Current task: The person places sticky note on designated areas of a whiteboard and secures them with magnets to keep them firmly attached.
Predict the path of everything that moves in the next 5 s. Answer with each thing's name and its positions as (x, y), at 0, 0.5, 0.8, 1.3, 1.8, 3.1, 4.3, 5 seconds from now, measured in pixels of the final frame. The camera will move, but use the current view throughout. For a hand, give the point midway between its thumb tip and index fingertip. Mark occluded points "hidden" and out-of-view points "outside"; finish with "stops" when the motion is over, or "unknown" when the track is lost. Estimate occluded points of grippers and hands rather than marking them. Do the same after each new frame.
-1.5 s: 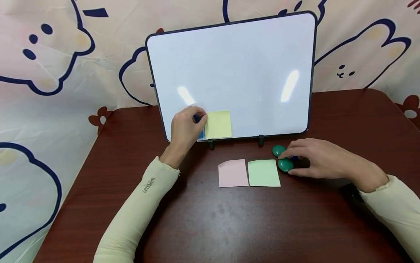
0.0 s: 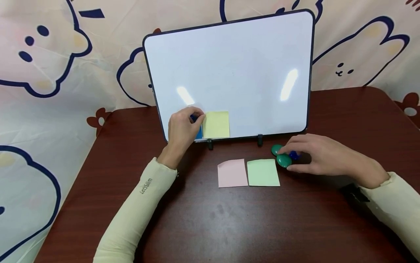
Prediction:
round green magnet: (284, 160) (280, 163) (279, 163) (271, 163) (264, 161) (250, 148) (244, 143) (237, 138)
right hand: (280, 163) (276, 165) (275, 165) (266, 166) (259, 164) (246, 150) (239, 145) (234, 140)

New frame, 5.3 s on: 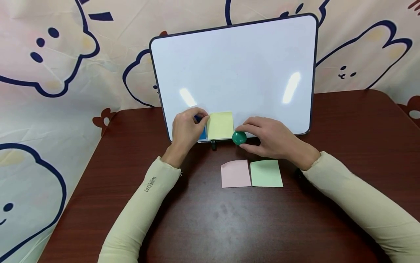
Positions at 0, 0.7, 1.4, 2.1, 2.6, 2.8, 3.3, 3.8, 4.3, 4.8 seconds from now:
round green magnet: (240, 137) (234, 130) (227, 124) (221, 118) stops
right hand: (235, 139) (230, 131) (223, 126) (217, 120) (216, 119) (215, 119) (214, 119) (220, 112) (230, 106) (244, 137)

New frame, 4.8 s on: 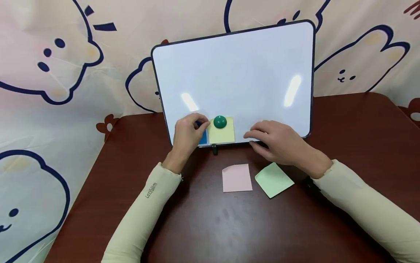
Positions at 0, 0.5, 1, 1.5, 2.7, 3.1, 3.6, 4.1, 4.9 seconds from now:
pink sticky note: (237, 178) (237, 178) (237, 178) (237, 178) (236, 178) (237, 178) (235, 182) (235, 177) (240, 163)
left hand: (204, 121) (207, 130) (212, 156) (218, 166) (222, 173) (222, 172) (223, 170) (222, 165) (223, 155)
right hand: (244, 140) (261, 162) (275, 159) (279, 159) (277, 158) (277, 158) (276, 152) (276, 154) (279, 154)

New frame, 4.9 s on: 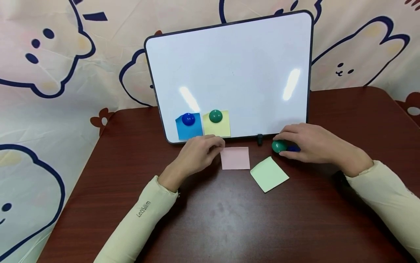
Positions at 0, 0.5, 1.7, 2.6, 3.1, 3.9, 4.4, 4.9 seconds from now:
round green magnet: (279, 146) (280, 148) (289, 153) (296, 147) (296, 145) (295, 145) (295, 146) (292, 148)
pink sticky note: (236, 159) (236, 155) (238, 141) (244, 134) (241, 132) (244, 124) stops
left hand: (219, 150) (220, 146) (222, 134) (226, 127) (225, 124) (228, 117) (228, 114) (229, 113)
right hand: (275, 149) (276, 150) (284, 156) (292, 150) (291, 147) (291, 147) stops

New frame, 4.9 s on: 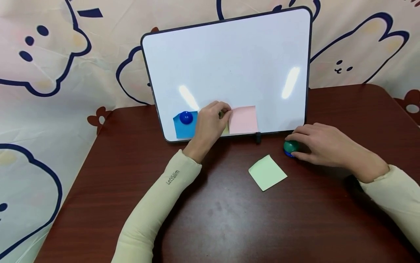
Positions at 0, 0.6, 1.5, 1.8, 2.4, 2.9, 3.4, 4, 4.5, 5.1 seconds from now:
round green magnet: (291, 147) (292, 144) (290, 138) (287, 135) (290, 130) (278, 125) (273, 123) (267, 121) (261, 118) (255, 115)
right hand: (287, 148) (288, 146) (286, 141) (285, 138) (287, 133) (275, 129) (270, 125) (264, 124) (257, 122) (250, 119)

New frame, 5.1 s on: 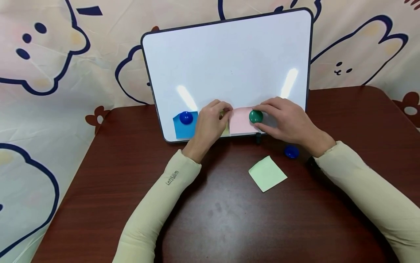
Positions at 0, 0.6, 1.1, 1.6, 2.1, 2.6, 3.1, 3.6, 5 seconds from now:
round green magnet: (256, 116) (252, 112) (248, 110) (245, 111) stops
right hand: (251, 119) (247, 115) (245, 113) (242, 113) (240, 113) (239, 114) (240, 112) (251, 118) (276, 137)

